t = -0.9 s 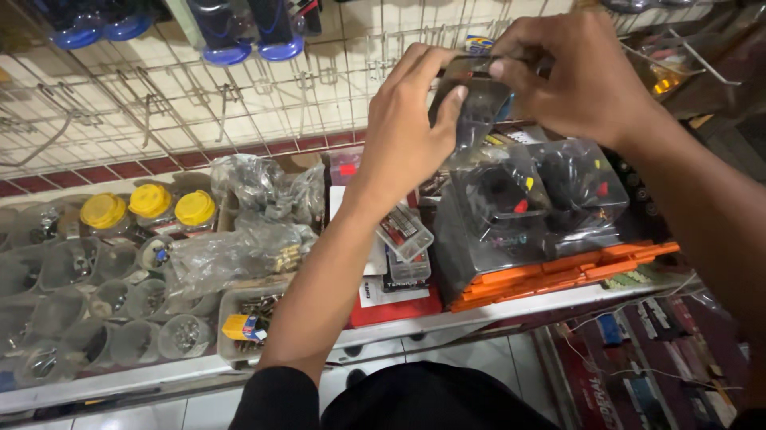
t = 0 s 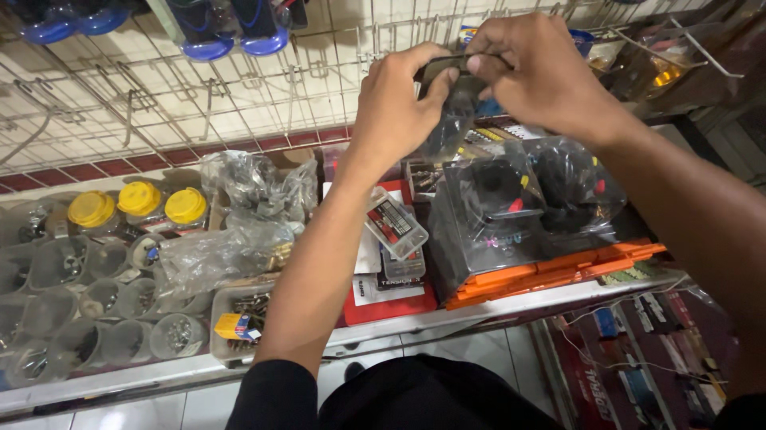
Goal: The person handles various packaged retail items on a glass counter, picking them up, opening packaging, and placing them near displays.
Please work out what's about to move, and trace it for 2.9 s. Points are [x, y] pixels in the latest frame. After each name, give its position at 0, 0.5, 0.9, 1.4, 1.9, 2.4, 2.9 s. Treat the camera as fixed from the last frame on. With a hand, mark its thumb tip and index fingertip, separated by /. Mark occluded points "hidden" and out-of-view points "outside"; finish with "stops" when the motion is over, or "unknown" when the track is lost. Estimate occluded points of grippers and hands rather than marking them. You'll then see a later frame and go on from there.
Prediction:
dark clear plastic blister pack: [450, 107] [450, 111] [453, 111] [432, 100] [425, 92] stops
left hand: [451, 76]/[452, 64] [449, 82]/[446, 64] [434, 79]/[436, 66] [418, 45]/[421, 36] [418, 32]/[421, 32] [408, 41]/[416, 34] [403, 121]/[394, 99]
right hand: [474, 64]/[470, 64] [476, 73]/[466, 68] [475, 71]/[463, 59] [468, 81]/[457, 66] [459, 90]/[465, 85] [462, 118]/[465, 104] [430, 182]/[424, 151]

